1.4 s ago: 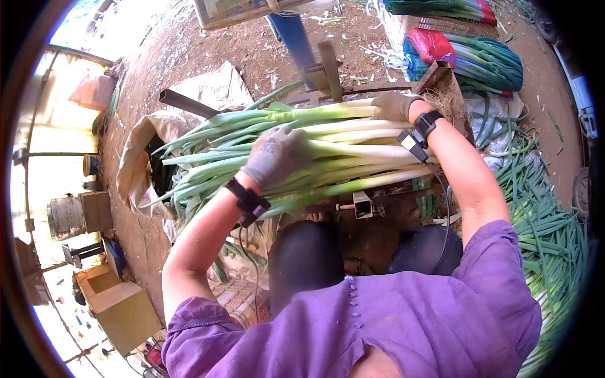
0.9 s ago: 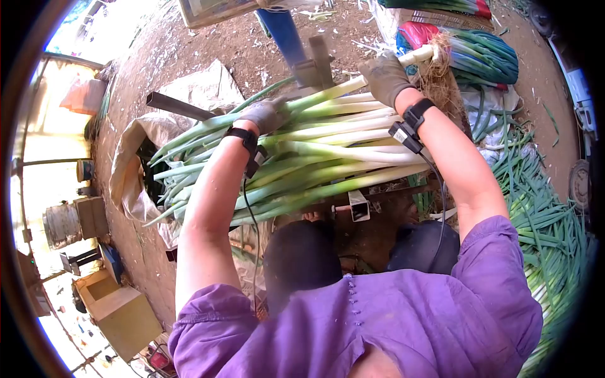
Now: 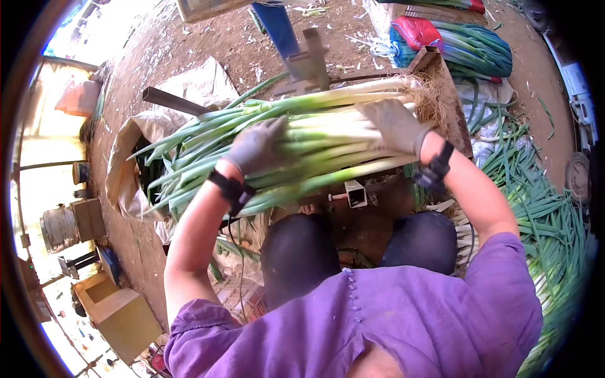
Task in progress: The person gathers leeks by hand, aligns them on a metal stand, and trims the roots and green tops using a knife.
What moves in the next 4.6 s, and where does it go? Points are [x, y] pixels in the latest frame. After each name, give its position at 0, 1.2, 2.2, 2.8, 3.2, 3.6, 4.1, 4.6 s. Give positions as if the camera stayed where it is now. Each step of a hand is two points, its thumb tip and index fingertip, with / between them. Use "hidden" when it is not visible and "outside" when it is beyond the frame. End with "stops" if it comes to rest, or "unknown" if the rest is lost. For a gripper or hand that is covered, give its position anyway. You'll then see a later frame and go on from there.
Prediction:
left hand: [291, 158]/[285, 117] [293, 148]/[287, 137] [343, 135]/[342, 125] [272, 158]/[262, 128] [291, 122]/[276, 98] [296, 123]/[280, 108] [298, 119]/[286, 111] [315, 120]/[309, 116]
right hand: [366, 140]/[360, 109] [381, 94]/[375, 75] [362, 107]/[354, 88] [365, 146]/[359, 111] [356, 105]/[360, 80] [359, 112]/[364, 88] [461, 168]/[456, 154] [467, 207]/[465, 201]

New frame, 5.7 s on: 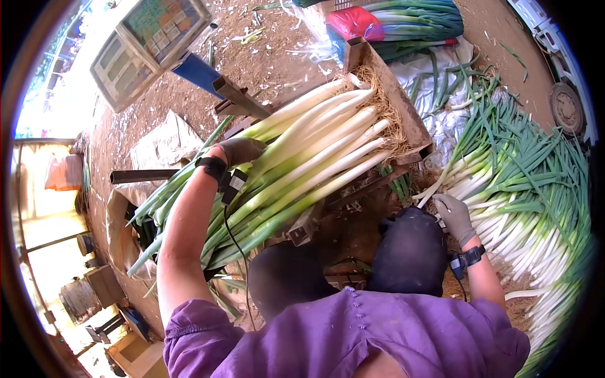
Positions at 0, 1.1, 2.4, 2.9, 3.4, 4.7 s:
thick leek with bushy roots: hidden hidden hidden [469, 192] [510, 146] [295, 198]
left hand: [264, 155]/[269, 155] [265, 149]/[256, 131] [279, 214]/[273, 169] [276, 204]/[270, 163] [270, 214]/[261, 178] [263, 240]/[247, 214]
right hand: [439, 202]/[437, 198] [444, 204]/[441, 199] [440, 238]/[440, 237] [454, 190]/[458, 193] [506, 151]/[508, 143] [345, 185]/[339, 173]

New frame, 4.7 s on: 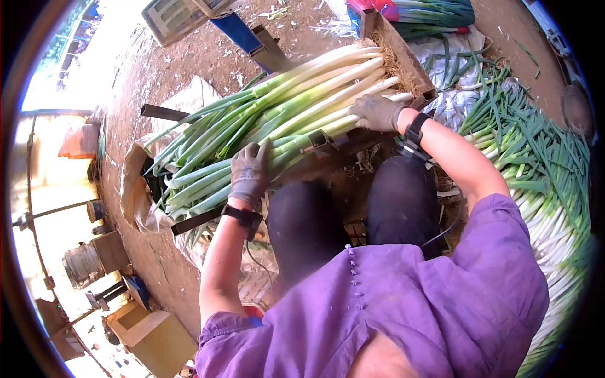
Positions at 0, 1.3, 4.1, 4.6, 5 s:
handful of leeks with roots: hidden [480, 138] [480, 138] [465, 125] [474, 125]
thin leek: [457, 138] [457, 138] [457, 138] [452, 130] [467, 127]
left hand: [280, 168]/[268, 141] [293, 156]/[284, 123] [298, 156]/[286, 122] stops
right hand: [359, 124]/[354, 114] [486, 168]/[491, 183] [450, 141]/[451, 143] [432, 141]/[432, 149] [449, 142]/[445, 144]

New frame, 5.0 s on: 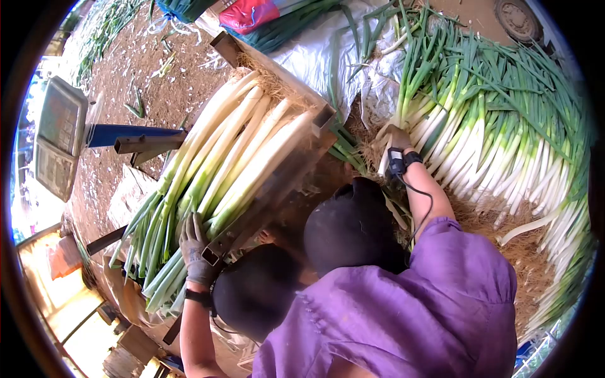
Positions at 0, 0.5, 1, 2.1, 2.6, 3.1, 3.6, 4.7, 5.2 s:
handful of leeks with roots: [406, 102] [324, 160] [181, 258] [172, 264] [181, 232] [185, 237] [185, 237] hidden hidden
thin leek: [399, 106] [298, 134] [170, 189] [169, 169] [62, 164] hidden hidden hidden hidden
left hand: [223, 237]/[195, 214] [221, 247]/[193, 222] [212, 281]/[200, 267] [183, 266]/[177, 255] [177, 251]/[175, 243] [161, 265]/[162, 267] [149, 244]/[153, 245] [204, 311]/[207, 301] [162, 295]/[141, 296]
right hand: [386, 128]/[383, 130] outside [223, 175]/[207, 174] [174, 164]/[179, 159] [83, 147]/[75, 135] [211, 187]/[207, 171] [249, 182]/[216, 152] [251, 170]/[250, 152] [250, 168]/[251, 149]

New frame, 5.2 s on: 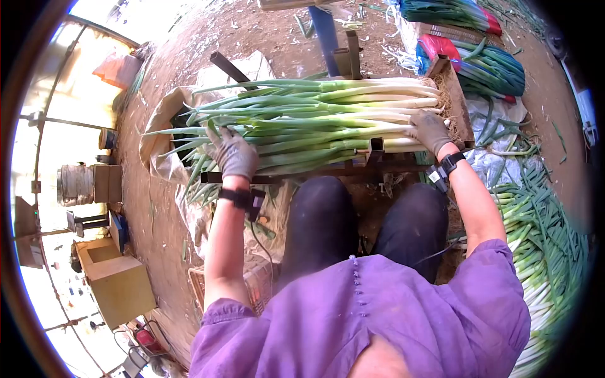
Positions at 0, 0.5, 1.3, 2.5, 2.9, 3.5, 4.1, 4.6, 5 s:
leek with curved white stalk: hidden hidden hidden [524, 332] [524, 332] [538, 334] [545, 328] [543, 311] [508, 245]
left hand: [249, 142]/[226, 125] [178, 133]/[166, 140] [322, 130]/[307, 110] [319, 130]/[307, 112] [316, 129]/[304, 111] [317, 130]/[302, 111] [312, 134]/[301, 114] stops
right hand: [406, 133]/[413, 124] [406, 132]/[415, 126] [406, 125]/[415, 122] [480, 188]/[478, 182] [477, 258]/[474, 259] [526, 326]/[534, 336] [532, 327]/[537, 331] [544, 303]/[543, 307] [531, 326]/[531, 338]

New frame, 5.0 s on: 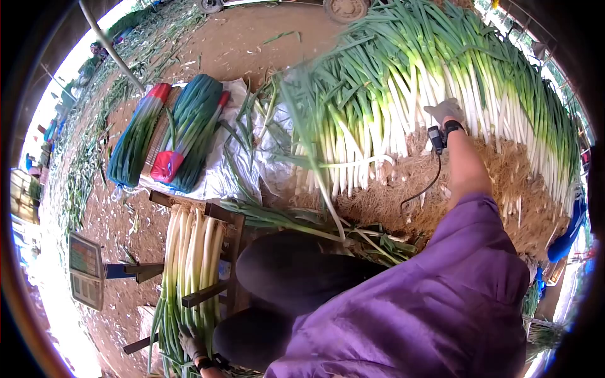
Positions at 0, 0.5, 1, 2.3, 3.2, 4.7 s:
leek with curved white stalk: [315, 165] [286, 185] [286, 185] hidden hidden hidden
small bunch of thick leeks: [437, 85] [395, 93] [303, 196] [280, 206] [281, 211] [250, 228]
left hand: [190, 326]/[179, 325] [187, 327]/[177, 325] [172, 329]/[166, 314] [293, 240]/[303, 234] [310, 267]/[306, 267] [280, 284]/[252, 266]
right hand: [429, 107]/[445, 99] [387, 116]/[394, 119] [308, 218]/[311, 221] [290, 216]/[294, 223] [288, 200]/[277, 216] [249, 209]/[249, 216]

